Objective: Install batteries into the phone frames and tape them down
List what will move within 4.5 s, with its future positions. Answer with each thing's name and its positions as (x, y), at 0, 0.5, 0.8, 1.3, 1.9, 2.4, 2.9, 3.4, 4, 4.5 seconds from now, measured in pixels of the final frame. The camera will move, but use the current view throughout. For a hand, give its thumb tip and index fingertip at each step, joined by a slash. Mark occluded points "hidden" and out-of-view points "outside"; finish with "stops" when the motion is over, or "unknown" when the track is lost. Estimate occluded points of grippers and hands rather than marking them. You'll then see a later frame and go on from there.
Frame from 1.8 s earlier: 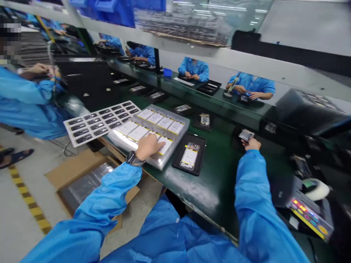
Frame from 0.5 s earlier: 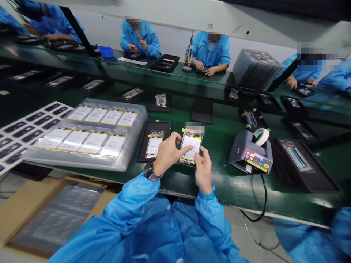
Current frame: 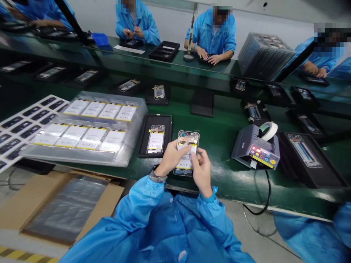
open phone frame: (186, 153) (190, 161) (191, 162) (192, 165) (186, 162) (189, 159) (189, 150) (188, 148) (190, 153) (191, 161)
white battery with yellow edges: (186, 156) (189, 164) (190, 167) (190, 170) (186, 164) (190, 161) (190, 153) (189, 152) (190, 157) (190, 166)
small piece of white tape: hidden (253, 162) (253, 162) (253, 162) (253, 162) (254, 163) (198, 166) (195, 165) (192, 172) (190, 179)
left hand: (193, 146)/(190, 143) (194, 153)/(194, 152) (195, 155)/(194, 153) (196, 158)/(195, 157) (192, 149)/(189, 152) (193, 159)/(190, 150) (193, 152)/(189, 142) (192, 151)/(189, 141) (193, 151)/(192, 145) (194, 154)/(193, 154)
right hand: (192, 152)/(193, 149) (197, 155)/(197, 153) (197, 157)/(197, 155) (198, 159)/(199, 160) (259, 167)/(256, 170) (255, 164)/(255, 169) (197, 168)/(197, 172) (195, 166)/(196, 170) (193, 163)/(193, 165) (195, 155)/(196, 155)

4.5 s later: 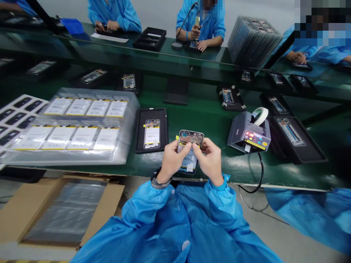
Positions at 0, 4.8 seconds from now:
open phone frame: (189, 151) (147, 82)
white battery with yellow edges: (189, 156) (146, 83)
open phone frame: (228, 96) (199, 83)
left hand: (191, 144)/(191, 144) (89, 121)/(84, 116)
right hand: (193, 144)/(193, 145) (200, 82)/(202, 83)

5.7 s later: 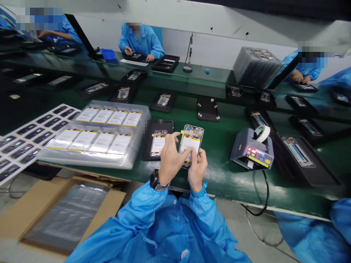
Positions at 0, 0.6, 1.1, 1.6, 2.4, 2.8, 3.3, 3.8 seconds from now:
open phone frame: (190, 145) (189, 160) (189, 164) (189, 166) (192, 167) (191, 166) (188, 165) (193, 161)
white battery with yellow edges: (190, 148) (188, 165) (188, 169) (189, 171) (190, 172) (190, 171) (188, 167) (192, 163)
left hand: (189, 148)/(181, 135) (193, 152)/(192, 154) (192, 156)/(191, 158) (191, 159)/(190, 163) (194, 161)/(193, 162) (194, 161)/(193, 163) (191, 158)/(191, 157) (196, 157)/(194, 155)
right hand: (194, 151)/(193, 150) (196, 155)/(195, 152) (194, 157)/(195, 156) (196, 160)/(196, 160) (196, 163)/(197, 160) (197, 162)/(197, 161) (236, 165)/(234, 166) (252, 164)/(251, 170)

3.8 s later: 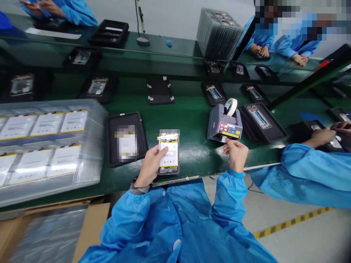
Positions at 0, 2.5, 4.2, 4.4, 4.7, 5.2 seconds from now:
open phone frame: (169, 153) (142, 84) (116, 88) stops
white battery with yellow edges: (169, 155) (143, 86) (116, 89) stops
open phone frame: (214, 93) (214, 93) (191, 94) (192, 95) (192, 88) (153, 140)
white battery with yellow edges: hidden hidden outside (50, 178) (134, 142) (161, 133)
left hand: (170, 148)/(170, 145) (137, 78)/(131, 81) outside (35, 177)/(41, 167) (129, 139)/(128, 136) (163, 133)/(155, 127)
right hand: (225, 139)/(225, 144) (188, 120)/(187, 121) (190, 96)/(198, 94) (190, 93)/(196, 92) (195, 80)/(197, 82) (169, 132)/(170, 130)

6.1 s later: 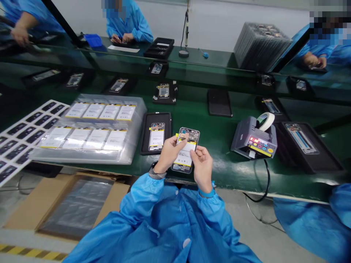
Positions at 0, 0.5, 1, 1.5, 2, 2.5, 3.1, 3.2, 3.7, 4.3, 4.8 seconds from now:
open phone frame: (185, 150) (183, 158) (186, 159) (187, 162) (189, 162) (190, 161) (191, 164) (190, 164) (190, 161) (187, 162) (184, 159)
white battery with yellow edges: (185, 153) (183, 163) (186, 166) (186, 168) (187, 169) (188, 169) (189, 170) (187, 169) (187, 164) (186, 166) (185, 163)
small piece of white tape: (252, 154) (252, 154) (252, 154) (252, 154) (252, 154) (252, 154) (252, 154) (252, 154) (252, 154) (252, 154) (243, 159)
left hand: (189, 141)/(186, 141) (186, 151)/(186, 150) (188, 155)/(188, 154) (189, 157)/(189, 156) (191, 158)/(190, 157) (192, 158)/(191, 157) (194, 157)/(192, 158) (193, 155)/(192, 159) (192, 151)/(190, 154) (191, 153)/(189, 157) (187, 149)/(186, 152)
right hand: (191, 151)/(193, 149) (189, 157)/(189, 154) (192, 160)/(191, 157) (192, 158)/(192, 160) (194, 160)/(194, 161) (194, 160)/(195, 157) (193, 157)/(194, 158) (204, 158)/(202, 160) (257, 154)/(255, 159) (253, 155)/(254, 158) (245, 163)/(244, 162)

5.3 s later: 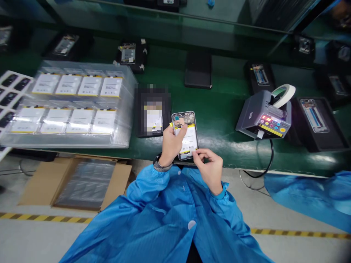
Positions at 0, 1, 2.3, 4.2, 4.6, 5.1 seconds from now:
open phone frame: (185, 135) (187, 133) (194, 129) (168, 62) stops
white battery with yellow edges: (186, 139) (187, 137) (194, 132) (168, 64) stops
open phone frame: (260, 75) (260, 75) (260, 75) (234, 67) (235, 70) hidden
left hand: (189, 125)/(187, 127) (188, 122)/(187, 125) (197, 137)/(191, 130) (49, 96)/(48, 115) unknown
right hand: (195, 152)/(194, 155) (197, 150)/(197, 152) (198, 132)/(196, 135) (232, 70)/(241, 70) (228, 66)/(237, 66) unknown

